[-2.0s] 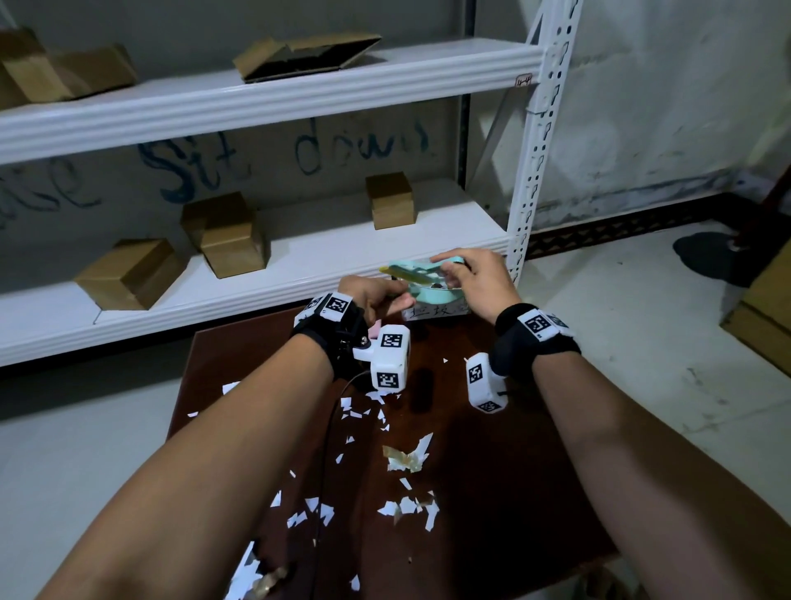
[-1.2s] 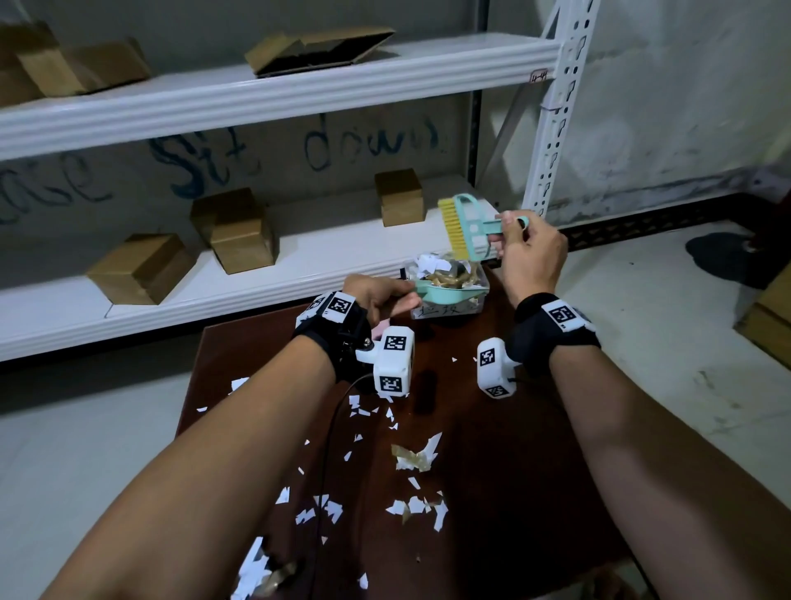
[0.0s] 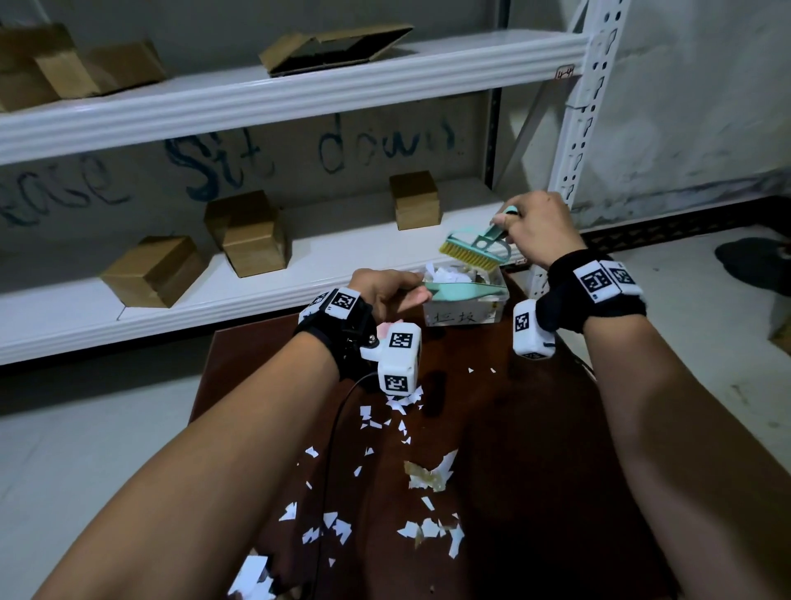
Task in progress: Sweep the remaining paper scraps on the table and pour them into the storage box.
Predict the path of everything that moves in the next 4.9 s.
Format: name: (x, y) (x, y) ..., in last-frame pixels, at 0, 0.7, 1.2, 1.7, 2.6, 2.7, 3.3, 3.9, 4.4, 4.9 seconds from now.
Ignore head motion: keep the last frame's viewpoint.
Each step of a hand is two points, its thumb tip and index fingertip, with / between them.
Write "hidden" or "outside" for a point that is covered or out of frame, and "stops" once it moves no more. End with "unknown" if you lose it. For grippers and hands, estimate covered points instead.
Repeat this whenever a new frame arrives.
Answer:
small mint green dustpan: (460, 292) (456, 288) (460, 286) (455, 289) (418, 266) (410, 265) (357, 282) (346, 264) (327, 271) (306, 284)
mint green hand brush with yellow bristles: (477, 249) (476, 271) (460, 251) (461, 271) (468, 249) (474, 259) (453, 281) (452, 263) (456, 283) (467, 259)
left hand: (417, 283)/(420, 286) (416, 280)/(417, 284) (418, 276)/(422, 280) (417, 282)/(418, 285) (361, 265)/(365, 268) (354, 266)/(357, 268) (300, 294)/(304, 297) (289, 284)/(294, 286) (271, 299)/(276, 299) (248, 322)/(256, 318)
right hand: (496, 216)/(496, 221) (477, 270)/(477, 274) (475, 208)/(475, 218) (468, 252)/(468, 260) (492, 237)/(482, 239) (488, 247)/(478, 248) (475, 273)/(465, 272) (480, 256)/(464, 254) (476, 274)/(467, 275) (488, 249)/(479, 249)

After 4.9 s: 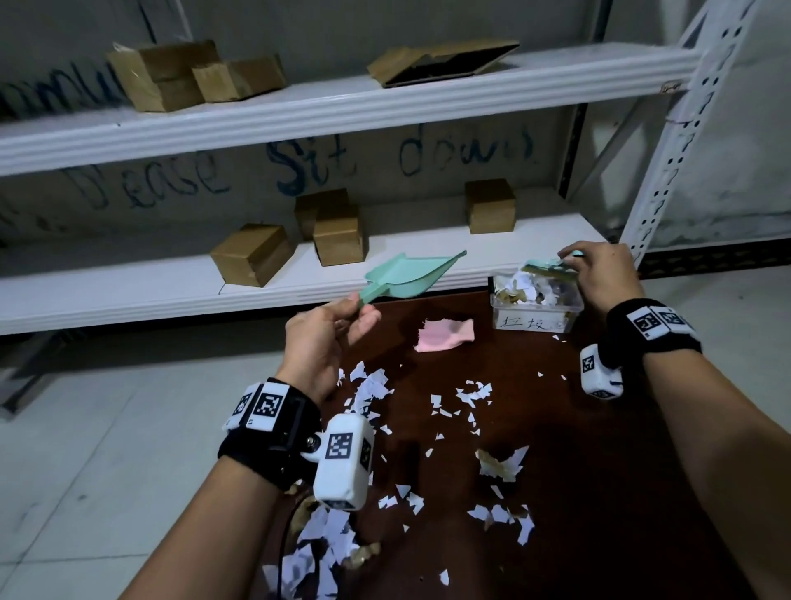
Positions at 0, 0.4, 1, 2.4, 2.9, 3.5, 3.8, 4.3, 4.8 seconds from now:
small mint green dustpan: (409, 275) (400, 268) (396, 268) (377, 286) (376, 305) (367, 302) (372, 310) (365, 313) (350, 307)
mint green hand brush with yellow bristles: (550, 266) (544, 264) (529, 294) (573, 290) (556, 335) (533, 378) (530, 398) (532, 418) (465, 405)
left hand: (357, 303)/(362, 300) (348, 301)/(353, 298) (343, 299)/(349, 298) (327, 325)/(334, 321) (325, 342)/(330, 337) (312, 334)/(317, 332) (316, 340)/(322, 341) (308, 339)/(312, 339) (292, 336)/(297, 334)
right hand: (573, 257)/(563, 257) (565, 259)/(558, 254) (563, 298)/(547, 293) (603, 267)/(589, 270) (573, 341)/(568, 329) (538, 375)/(551, 384) (528, 373)/(542, 388) (505, 363)/(528, 391) (452, 346)/(467, 374)

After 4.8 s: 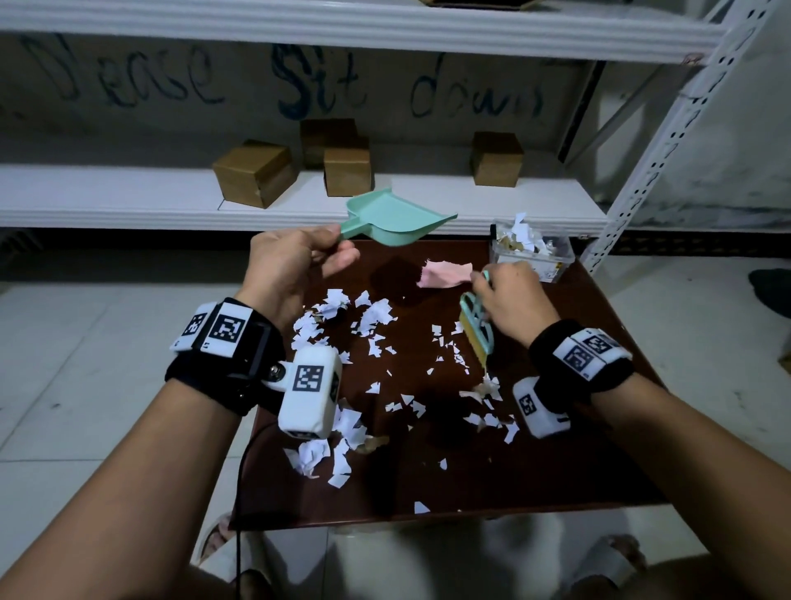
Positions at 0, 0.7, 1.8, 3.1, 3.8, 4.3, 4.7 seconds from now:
small mint green dustpan: (394, 218) (388, 216) (399, 220) (405, 212) (424, 221) (427, 238) (432, 243)
mint green hand brush with yellow bristles: (476, 325) (407, 476) (439, 393) (421, 369) (378, 449) (454, 358) (455, 348)
left hand: (337, 238)/(340, 238) (329, 237)/(333, 234) (342, 239)/(345, 236) (347, 228)/(350, 228) (368, 238)/(372, 237) (371, 250)/(375, 250) (374, 253)/(377, 252)
right hand: (471, 273)/(482, 298) (390, 406)/(400, 419) (447, 327)/(454, 343) (421, 318)/(437, 339) (386, 378)/(406, 399) (451, 310)/(468, 330) (462, 293)/(471, 316)

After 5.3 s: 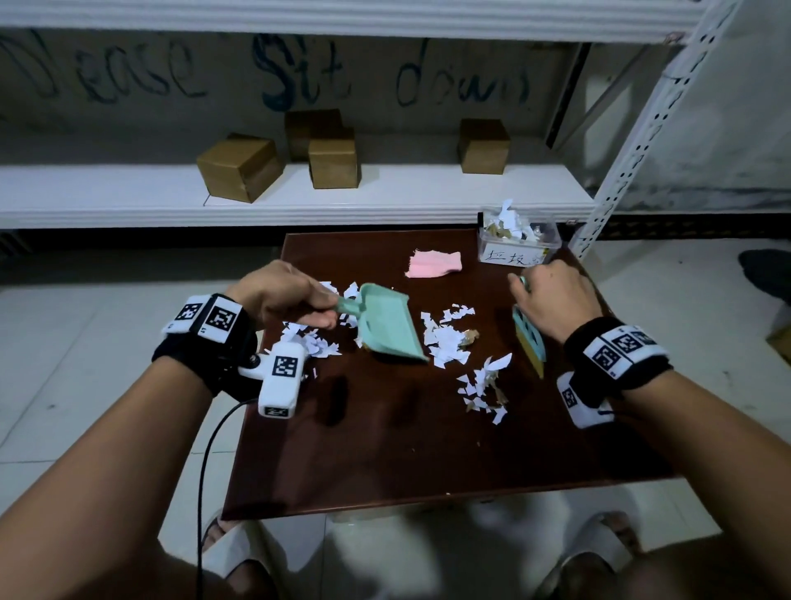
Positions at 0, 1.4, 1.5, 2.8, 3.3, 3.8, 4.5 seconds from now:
small mint green dustpan: (387, 322) (419, 340) (421, 342) (477, 257) (517, 229) (529, 236) (520, 237)
mint green hand brush with yellow bristles: (528, 336) (445, 318) (448, 315) (574, 247) (598, 222) (535, 205) (536, 206)
left hand: (331, 305)/(335, 307) (372, 349)/(367, 344) (372, 353)/(370, 347) (430, 284)/(430, 282) (470, 240)/(479, 241) (505, 231)/(507, 236) (493, 233)/(494, 236)
right hand: (512, 273)/(530, 297) (447, 272)/(468, 301) (453, 266)/(469, 297) (629, 199)/(605, 232) (659, 181)/(630, 209) (570, 197)/(562, 198) (579, 200)/(568, 201)

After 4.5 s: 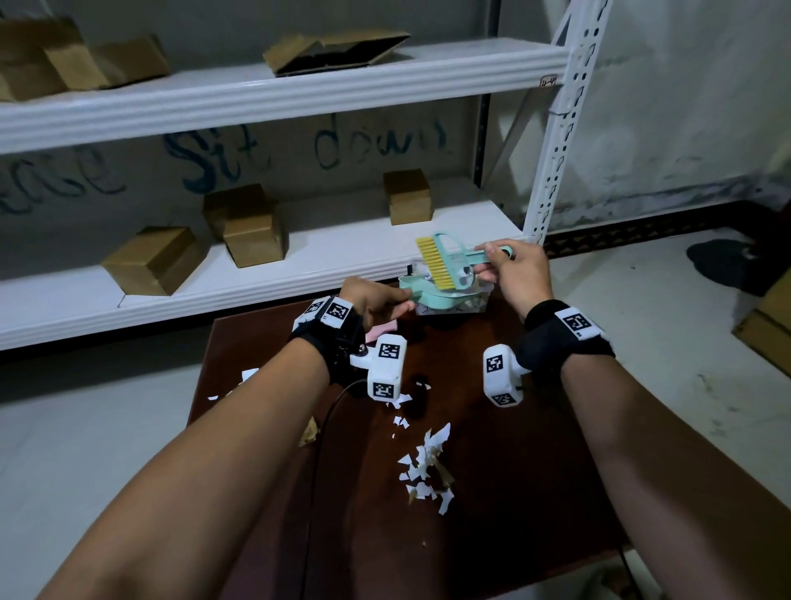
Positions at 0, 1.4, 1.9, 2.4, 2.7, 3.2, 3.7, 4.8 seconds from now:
small mint green dustpan: (436, 296) (407, 281) (368, 276) (301, 289) (215, 313) (136, 314) (139, 314) (276, 333)
mint green hand brush with yellow bristles: (447, 261) (455, 256) (453, 262) (415, 294) (297, 384) (166, 471) (261, 460) (392, 534)
pile of white and brown paper scraps: (428, 469) (428, 469) (428, 469) (428, 469) (428, 469) (428, 469) hidden (411, 459)
left hand: (409, 296)/(409, 300) (384, 290)/(382, 293) (333, 296)/(335, 298) (259, 321)/(266, 321) (157, 350)/(168, 350) (68, 360)/(84, 359) (69, 353)/(84, 356) (211, 354)/(219, 352)
right hand: (488, 249)/(478, 252) (488, 247)/(481, 257) (473, 267)/(472, 260) (450, 267)/(437, 276) (348, 338)/(335, 357) (214, 416)/(202, 439) (295, 407)/(294, 432) (378, 456)/(397, 459)

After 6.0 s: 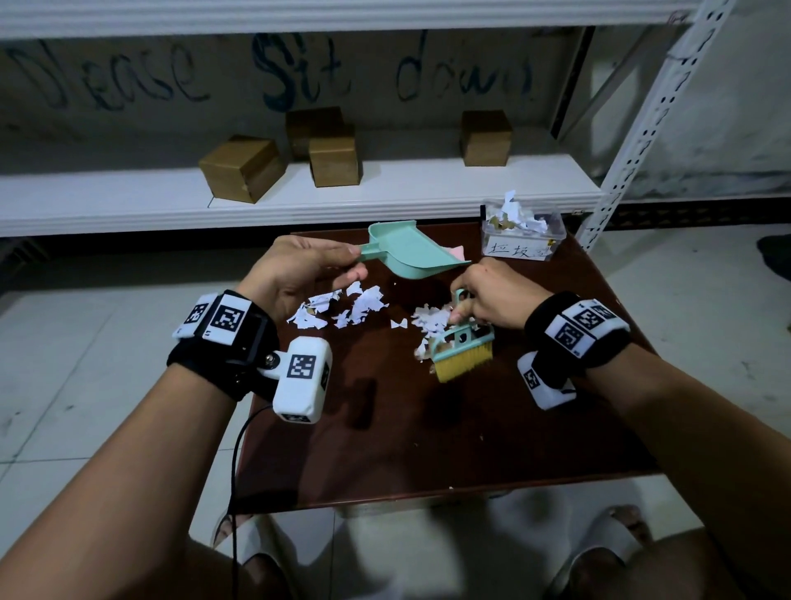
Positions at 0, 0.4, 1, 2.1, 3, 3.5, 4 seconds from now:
small mint green dustpan: (410, 251) (388, 263) (365, 333) (413, 328) (444, 286) (511, 235) (530, 217)
mint green hand brush with yellow bristles: (461, 348) (484, 311) (508, 309) (442, 305) (552, 215) (595, 183) (634, 157)
pile of white and brown paper scraps: (439, 336) (444, 333) (444, 333) (422, 329) (451, 280) (523, 228) (542, 206)
left hand: (355, 257)/(358, 255) (334, 267)/(337, 266) (321, 319)/(318, 320) (365, 345)/(360, 336) (393, 311)/(393, 309) (465, 249)/(469, 249) (502, 225)/(490, 222)
right hand: (450, 323)/(468, 318) (478, 279)/(497, 281) (484, 276)/(501, 288) (442, 264)/(451, 290) (607, 181)/(581, 192) (656, 149)/(620, 162) (692, 132)/(655, 145)

